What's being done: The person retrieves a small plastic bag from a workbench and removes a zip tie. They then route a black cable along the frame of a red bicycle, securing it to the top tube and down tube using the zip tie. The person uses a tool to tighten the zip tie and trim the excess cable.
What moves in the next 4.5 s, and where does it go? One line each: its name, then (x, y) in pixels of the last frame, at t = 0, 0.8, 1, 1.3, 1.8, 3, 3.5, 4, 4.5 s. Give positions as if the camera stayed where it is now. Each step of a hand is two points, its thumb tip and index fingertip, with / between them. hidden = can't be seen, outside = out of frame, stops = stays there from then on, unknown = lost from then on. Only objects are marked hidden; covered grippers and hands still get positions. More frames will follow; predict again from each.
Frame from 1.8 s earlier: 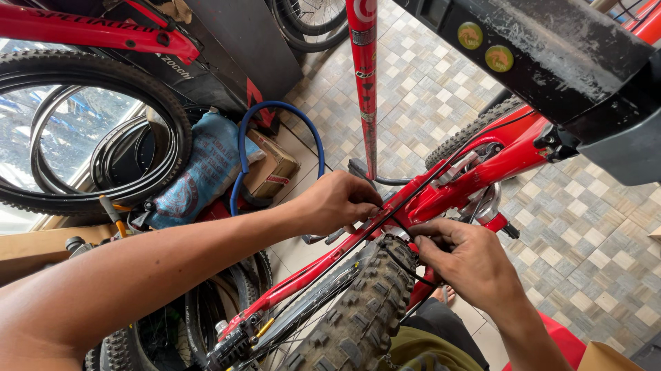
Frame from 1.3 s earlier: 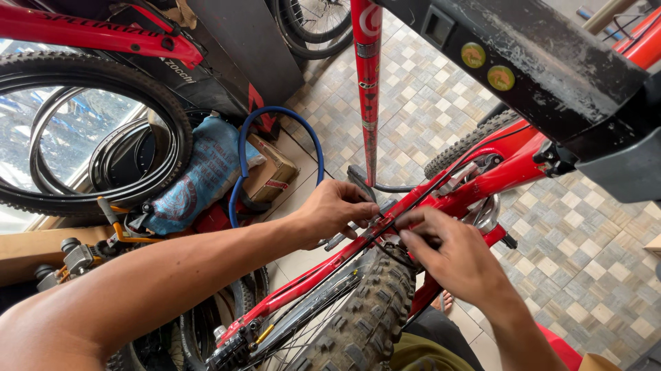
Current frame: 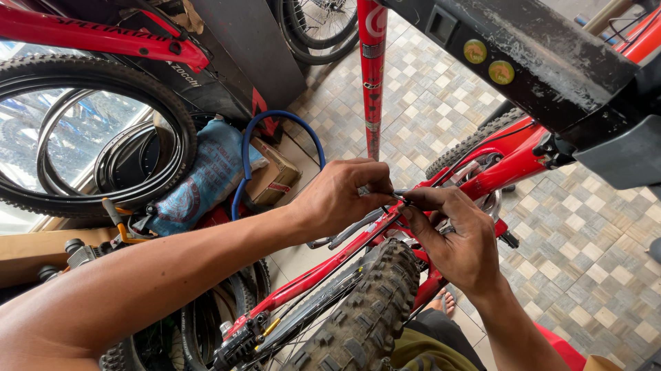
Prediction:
black zip tie: (400, 200) (403, 204) (408, 211) (410, 218) (396, 214) (411, 212) (420, 221) (414, 195) (427, 207)
left hand: (391, 202)/(381, 193) (397, 207)/(400, 193) (399, 206)/(411, 191) (402, 214)/(410, 204) (383, 205)/(392, 200) (383, 221)/(390, 196) (391, 222)/(397, 212) (389, 229)/(383, 227) (425, 233)/(419, 215)
right hand: (405, 212)/(411, 193) (407, 211)/(412, 193) (414, 205)/(415, 190) (415, 204)/(420, 202) (401, 184)/(405, 179) (406, 214)/(406, 205) (414, 218)/(415, 212) (430, 185)/(436, 177) (428, 181)/(440, 173)

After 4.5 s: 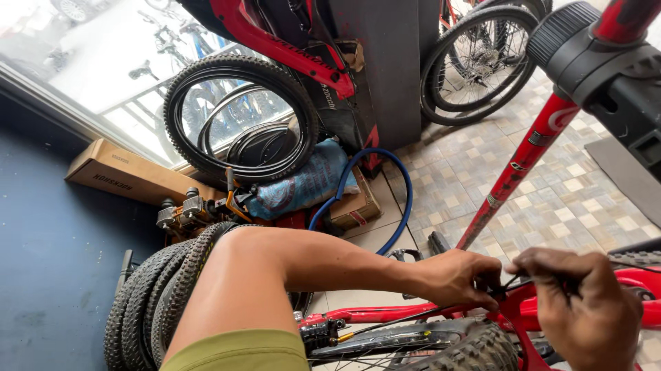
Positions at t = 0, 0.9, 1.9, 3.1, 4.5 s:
black zip tie: (511, 285) (529, 282) (547, 291) (504, 270) (467, 258)
left hand: (494, 310)/(490, 291) (501, 288)/(509, 283) (492, 305)/(494, 292) (485, 294)/(476, 284) (466, 276)/(461, 272)
right hand: (531, 261)/(548, 259) (526, 286)/(527, 269) (519, 283)/(531, 273) (501, 261)/(495, 251) (475, 232)/(464, 226)

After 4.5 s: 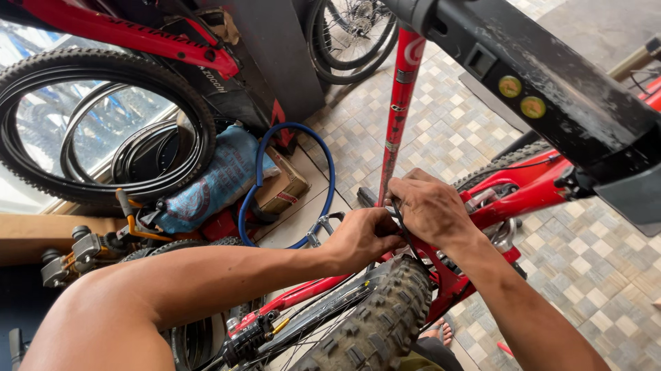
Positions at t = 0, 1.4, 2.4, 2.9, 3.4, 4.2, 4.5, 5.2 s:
black zip tie: (401, 225) (386, 246) hidden hidden hidden hidden hidden hidden
left hand: (402, 243)/(398, 239) (401, 228)/(390, 232) outside outside outside outside outside unknown
right hand: (403, 197)/(391, 195) (518, 261)/(516, 246) outside outside outside unknown

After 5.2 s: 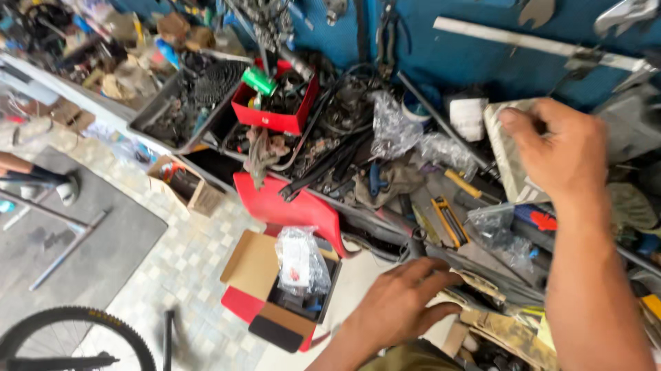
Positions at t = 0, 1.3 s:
flat beige Deity box: (518, 153) (426, 132)
left hand: (454, 312)/(454, 281) (406, 298)/(403, 276)
right hand: (506, 117)/(518, 118) (538, 141)/(551, 138)

